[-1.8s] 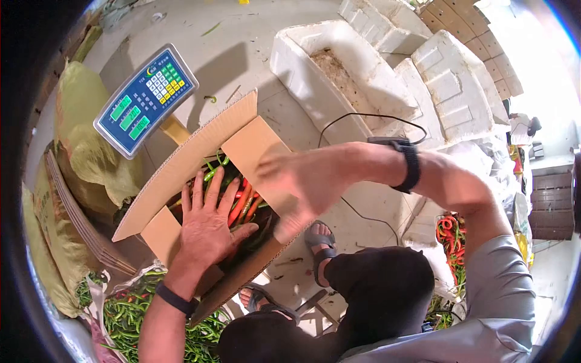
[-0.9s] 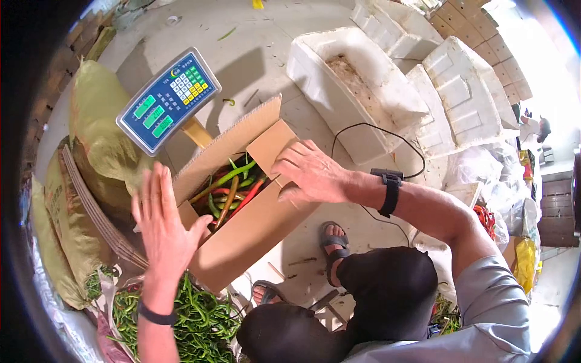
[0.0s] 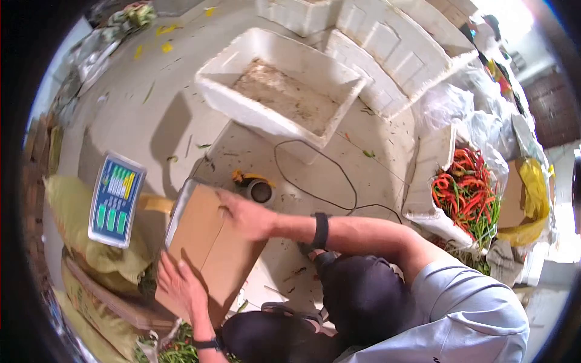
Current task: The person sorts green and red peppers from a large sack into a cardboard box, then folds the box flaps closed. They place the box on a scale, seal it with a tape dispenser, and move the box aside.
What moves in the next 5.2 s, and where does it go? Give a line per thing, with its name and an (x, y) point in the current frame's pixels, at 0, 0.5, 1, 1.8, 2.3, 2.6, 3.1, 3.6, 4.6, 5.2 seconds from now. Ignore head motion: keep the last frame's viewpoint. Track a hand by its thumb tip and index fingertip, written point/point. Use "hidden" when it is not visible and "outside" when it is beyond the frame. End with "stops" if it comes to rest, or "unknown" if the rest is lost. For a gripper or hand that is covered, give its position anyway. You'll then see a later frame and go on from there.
cardboard box of peppers: (213, 250) (221, 250) (215, 252) (211, 261) (211, 261) (211, 261) (211, 261) (211, 261) (220, 251) (193, 286)
yellow tape dispenser: (254, 186) (250, 185) (205, 169) (204, 256) (189, 279) (195, 272) (194, 278) (194, 276) (200, 275) (205, 235)
left hand: (180, 261)/(163, 253) (178, 253)/(163, 250) (177, 260)/(159, 255) (155, 295)/(153, 287) (169, 303)/(172, 300) (163, 322)/(165, 318) (172, 335)/(178, 334) (189, 303)/(194, 300) (185, 293)/(191, 275) (203, 325)/(159, 306)
right hand: (220, 214)/(217, 195) (259, 186)/(261, 181) (220, 199)/(204, 166) (217, 248)/(186, 230) (215, 252)/(177, 236) (213, 258)/(174, 244) (203, 270)/(171, 259) (195, 274)/(168, 269) (201, 264)/(174, 261) (224, 213)/(198, 202)

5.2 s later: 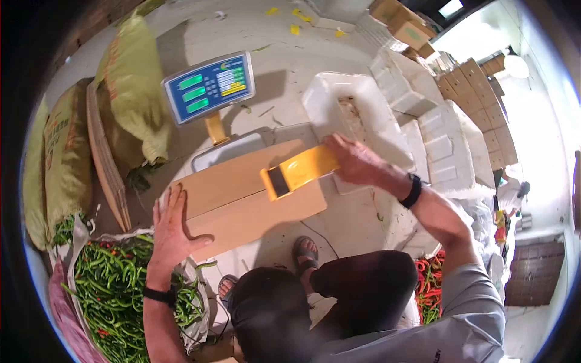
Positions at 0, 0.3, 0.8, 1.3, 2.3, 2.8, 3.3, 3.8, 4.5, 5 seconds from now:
cardboard box of peppers: (247, 200) (264, 189) (270, 187) (290, 192) (338, 195) (309, 190) (280, 185) (251, 181) (273, 183) (269, 184)
yellow tape dispenser: (300, 171) (338, 161) (327, 169) (316, 172) (324, 178) (334, 146) (313, 145) (301, 183) (305, 227) (300, 241)
left hand: (209, 242)/(181, 192) (256, 212)/(233, 170) (292, 195)/(278, 158) (324, 188)/(318, 153) (317, 189)/(316, 158) unknown
right hand: (333, 167)/(325, 147) (363, 157)/(361, 140) (336, 173)/(338, 161) (322, 173)/(322, 164) (314, 179)/(314, 176) (329, 153)/(322, 148) (305, 160)/(304, 156) (309, 176)/(298, 171) (311, 226)/(298, 215) (304, 242)/(293, 225)

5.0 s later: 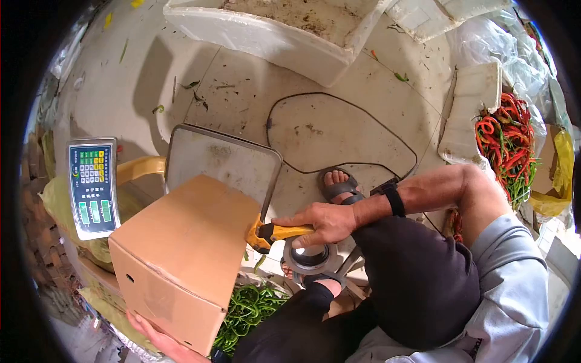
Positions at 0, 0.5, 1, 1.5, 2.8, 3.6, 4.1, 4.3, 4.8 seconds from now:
cardboard box of peppers: (182, 261) (177, 264) (178, 254) (160, 238) (172, 247) (174, 251) (170, 248) (168, 251) (167, 264)
yellow tape dispenser: (292, 243) (199, 181) (295, 242) (195, 155) (282, 239) (273, 256) (294, 138) (245, 114) (212, 150)
left hand: (132, 318)/(127, 306) (152, 322)/(155, 310) (134, 314)/(121, 297) (118, 293)/(109, 282) (149, 318)/(151, 301) (157, 320)/(156, 301) (151, 315)/(157, 295) (151, 316)/(156, 296) (164, 325)/(166, 304)
right hand: (295, 247)/(274, 220) (197, 183)/(196, 178) (299, 244)/(274, 217) (183, 153)/(186, 154) (277, 245)/(257, 223) (265, 268)/(268, 248) (282, 147)/(290, 143) (236, 123)/(251, 117) (209, 155)/(220, 141)

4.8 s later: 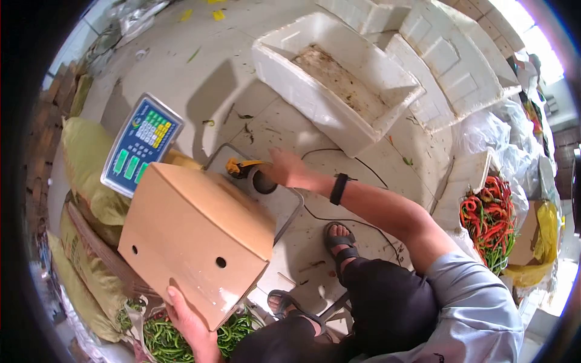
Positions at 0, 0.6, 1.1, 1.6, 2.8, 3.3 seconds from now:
cardboard box of peppers: (195, 240) (177, 260) (168, 277) (175, 346) outside outside
left hand: (168, 290)/(171, 277) (159, 318)/(157, 300) (162, 336)/(166, 315) outside/(198, 347) (379, 360)/(381, 356) outside
right hand: (259, 175)/(269, 169) (217, 203)/(226, 204) (192, 182)/(201, 184) (157, 215)/(166, 217) outside outside

